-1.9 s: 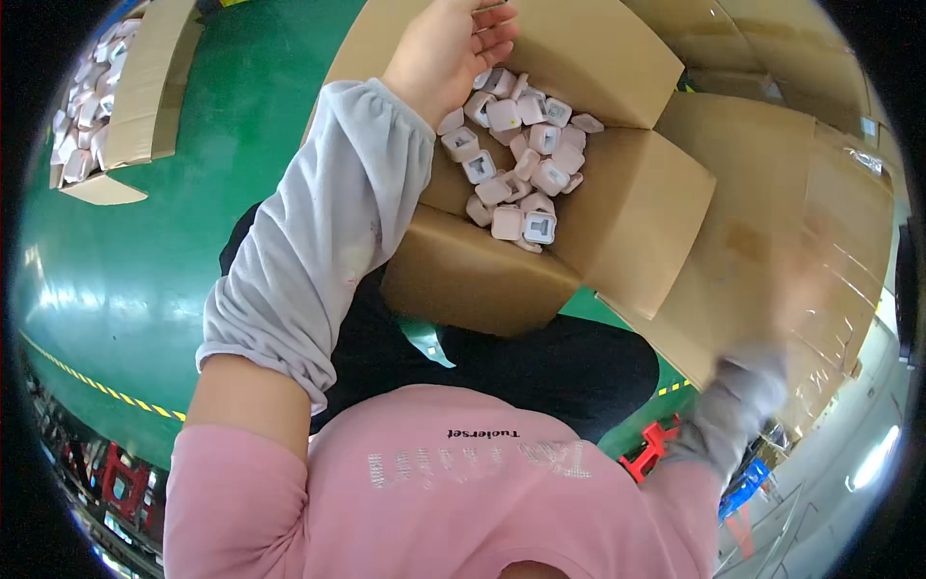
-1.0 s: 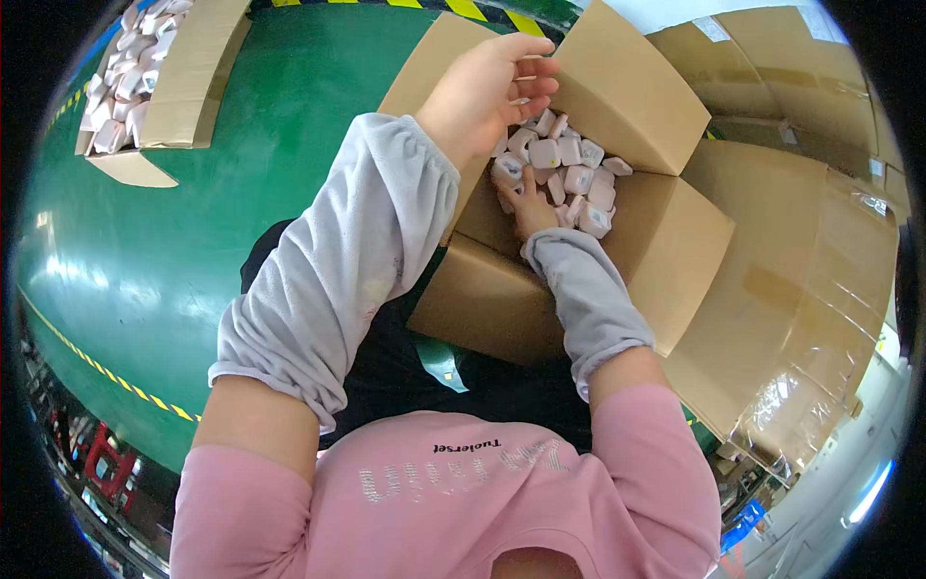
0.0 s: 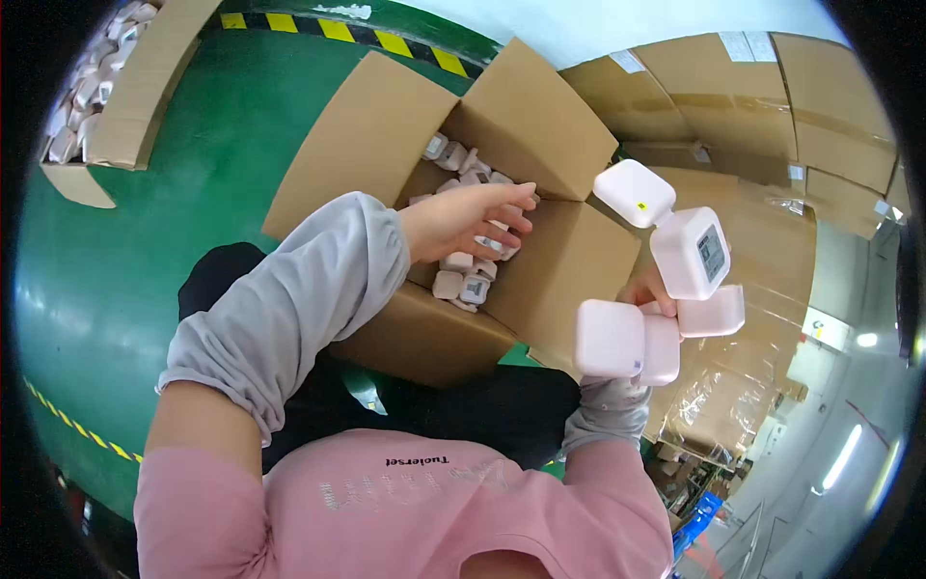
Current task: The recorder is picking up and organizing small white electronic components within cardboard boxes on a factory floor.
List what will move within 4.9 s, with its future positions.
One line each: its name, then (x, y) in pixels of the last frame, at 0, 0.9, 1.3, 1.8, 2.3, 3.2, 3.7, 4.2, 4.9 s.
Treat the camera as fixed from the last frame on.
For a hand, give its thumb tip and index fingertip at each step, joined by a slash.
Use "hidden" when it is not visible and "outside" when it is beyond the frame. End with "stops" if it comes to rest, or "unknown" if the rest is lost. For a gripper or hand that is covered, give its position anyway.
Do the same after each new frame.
bunch of pale pink earbud cases: (663, 282) (489, 241) (503, 224) (807, 387) hidden hidden hidden hidden hidden
bunch of pale pink earbud cases: hidden hidden hidden (431, 173) (431, 173) (415, 190) (494, 180) (654, 207) hidden
left hand: (522, 185)/(527, 211) (482, 202)/(482, 209) (509, 171)/(514, 181) (449, 96)/(450, 100) (434, 33)/(444, 35) (423, 64)/(435, 70) (495, 142)/(495, 144) (486, 106)/(489, 109) (465, 101)/(464, 100)
right hand: (711, 285)/(681, 254) (523, 243)/(499, 207) (537, 210)/(499, 204) (796, 372)/(796, 391) (534, 219)/(537, 191) (406, 206)/(423, 177) (518, 178)/(484, 164) (690, 250)/(672, 222) (629, 264)/(637, 244)

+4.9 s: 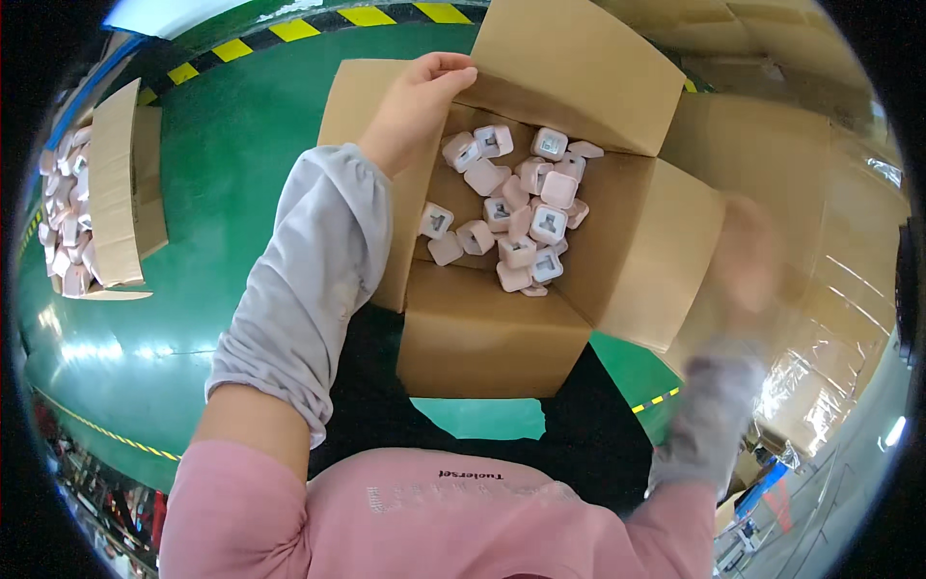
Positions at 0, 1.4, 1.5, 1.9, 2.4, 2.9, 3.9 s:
pair of open pale pink earbud cases: (551, 148) (551, 148) (557, 146) (514, 145) (507, 127) (562, 204) (562, 181)
left hand: (482, 70)/(484, 64) (486, 53)/(501, 54) (480, 56)/(495, 59) (488, 54)/(500, 59) (499, 60)/(508, 64) (497, 59)/(505, 63) (502, 102)/(519, 119)
right hand: (730, 257)/(739, 227) (564, 164)/(585, 149) (546, 152)/(579, 140) (539, 162)/(544, 150) (495, 141)/(533, 114) (592, 156)/(541, 142) (598, 152)/(567, 141)

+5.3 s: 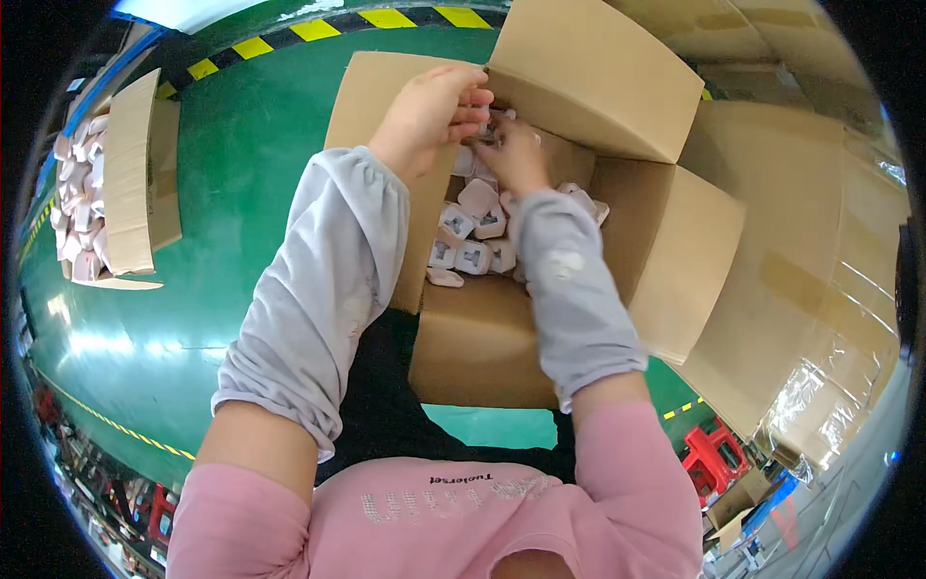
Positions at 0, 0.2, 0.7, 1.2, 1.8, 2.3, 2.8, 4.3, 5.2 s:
pale pink earbud case: (492, 130) (508, 118) (898, 299) hidden hidden hidden hidden hidden hidden
pair of open pale pink earbud cases: hidden hidden (518, 146) (518, 146) (535, 165) (597, 210) hidden hidden hidden
left hand: (483, 71)/(485, 82) (487, 71)/(494, 83) (475, 69)/(481, 78) (474, 70)/(477, 80) (485, 68)/(492, 79) (482, 67)/(489, 77) (484, 68)/(486, 78) (476, 83)/(484, 91) (519, 105)/(513, 93)
right hand: (489, 153)/(501, 132) (508, 116)/(510, 112) (889, 335)/(890, 311) (797, 246)/(800, 238) (552, 168)/(553, 141) (603, 186)/(571, 155) (727, 201)/(734, 202) (732, 255)/(752, 225) (605, 184)/(603, 171)

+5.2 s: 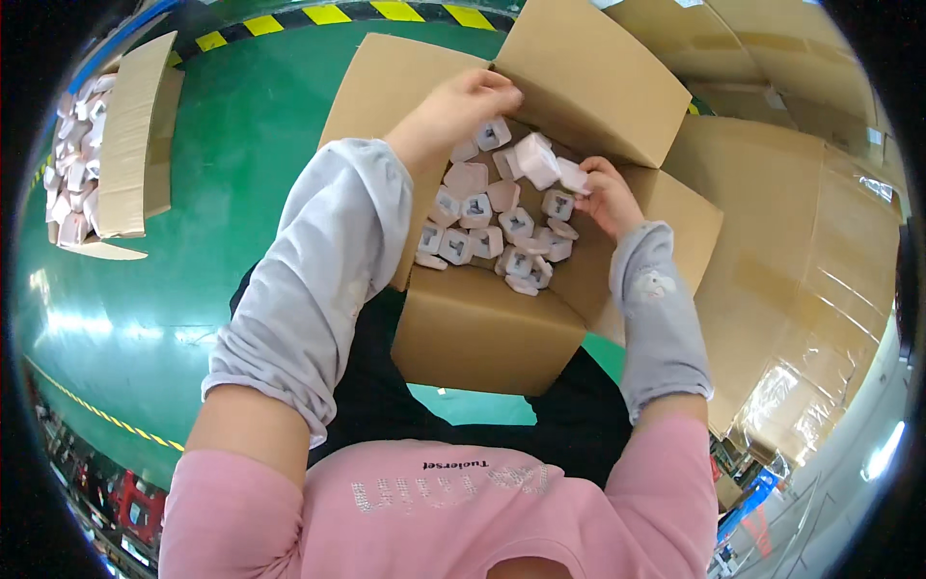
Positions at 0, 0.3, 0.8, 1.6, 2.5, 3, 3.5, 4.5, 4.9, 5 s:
open pale pink earbud case: (538, 161) (516, 135) (531, 116) (474, 80) (479, 131) (479, 131) hidden hidden hidden hidden
pale pink earbud cases with yellow sticker: hidden hidden hidden (556, 157) (550, 178) (693, 135) hidden hidden hidden hidden
bunch of pale pink earbud cases: hidden hidden hidden hidden hidden hidden (538, 268) (563, 214) (573, 210) (575, 207)
left hand: (515, 98)/(508, 88) (523, 151)/(516, 127) (510, 105)/(530, 99) (454, 76)/(469, 69) (481, 114)/(478, 108) (481, 102)/(480, 101) (500, 107)/(497, 108) (489, 113)/(483, 110) (531, 172)/(504, 143) (551, 205)/(513, 157)
right hand: (586, 180)/(585, 169) (580, 133)/(571, 123) (486, 188)/(509, 139) (598, 162)/(544, 151) (586, 164)/(553, 156) (727, 166)/(728, 146) (801, 281)/(818, 276) (575, 221)/(541, 166) (587, 211)/(550, 147) (586, 200)/(554, 140)

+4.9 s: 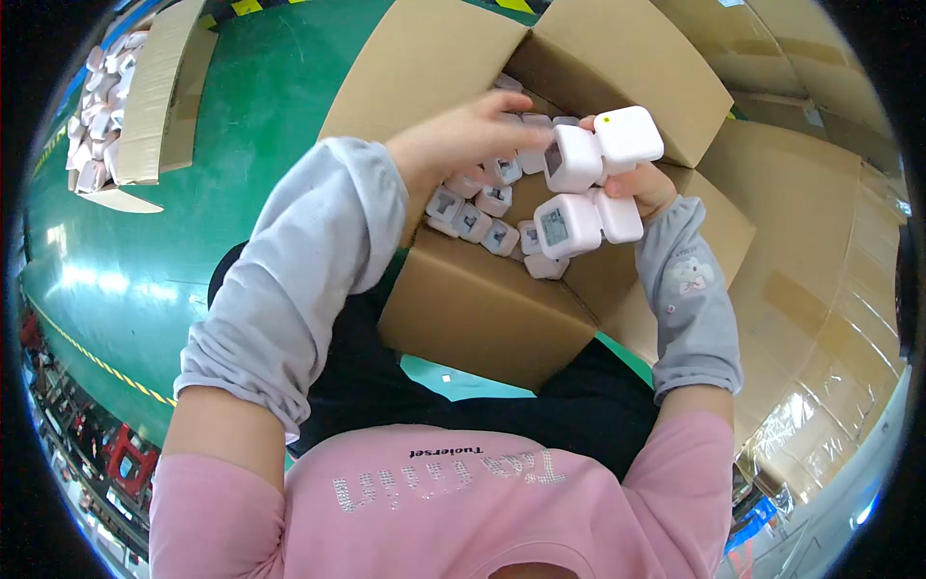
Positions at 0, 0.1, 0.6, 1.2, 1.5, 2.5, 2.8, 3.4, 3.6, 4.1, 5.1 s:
bunch of pale pink earbud cases: (593, 181) (595, 175) (594, 162) (617, 158) (596, 168) (596, 168) hidden hidden hidden hidden hidden
pair of open pale pink earbud cases: hidden hidden hidden (541, 250) (541, 250) (543, 247) (620, 191) (594, 177) (578, 170) (580, 139) hidden
bunch of pale pink earbud cases: hidden hidden hidden hidden hidden hidden hidden hidden hidden (476, 219) (589, 189)
left hand: (550, 137)/(527, 114) (569, 173)/(535, 129) (538, 222)/(535, 137) (548, 165)/(518, 125) (537, 114)/(520, 99) (537, 103)/(531, 104) (540, 121)/(533, 114) (558, 143)/(547, 125) (538, 119)/(532, 96) (532, 106)/(520, 83) (518, 94)/(516, 101)
right hand: (610, 190)/(575, 122) (610, 177)/(580, 115) (630, 122)/(594, 101) (635, 164)/(614, 130) (551, 209)/(574, 181) (553, 255)/(550, 213) (642, 198)/(577, 175) (617, 152)/(538, 158) (616, 170)/(551, 146) (639, 154)/(643, 135) (564, 198)/(557, 195)

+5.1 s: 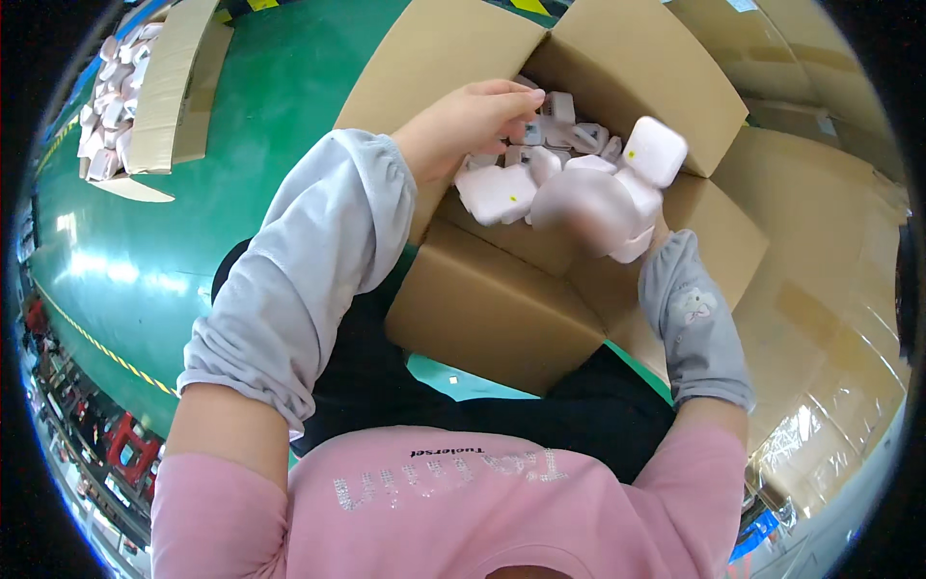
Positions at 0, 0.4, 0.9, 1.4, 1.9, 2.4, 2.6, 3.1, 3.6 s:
bunch of pale pink earbud cases: (608, 195) (639, 181) (642, 186) hidden hidden hidden hidden hidden hidden
open pale pink earbud case: hidden (564, 169) (539, 132) (611, 139) (839, 277) hidden hidden hidden hidden
open pale pink earbud case: hidden hidden hidden hidden (538, 156) (538, 156) (538, 156) (514, 163) (612, 145)
left hand: (541, 96)/(538, 104) (565, 124)/(561, 138) (550, 117)/(549, 117) (598, 140)/(612, 130) (576, 55)/(588, 53) outside/(536, 12) outside/(525, 4) outside/(520, 4) (559, 100)/(550, 91)
right hand: (583, 203)/(575, 200) (635, 163)/(585, 163) (642, 173)/(614, 172) (719, 201)/(725, 134) (824, 315)/(849, 313) (815, 263)/(833, 249) (529, 205)/(534, 154) (532, 180)/(526, 153) (629, 162)/(648, 127)

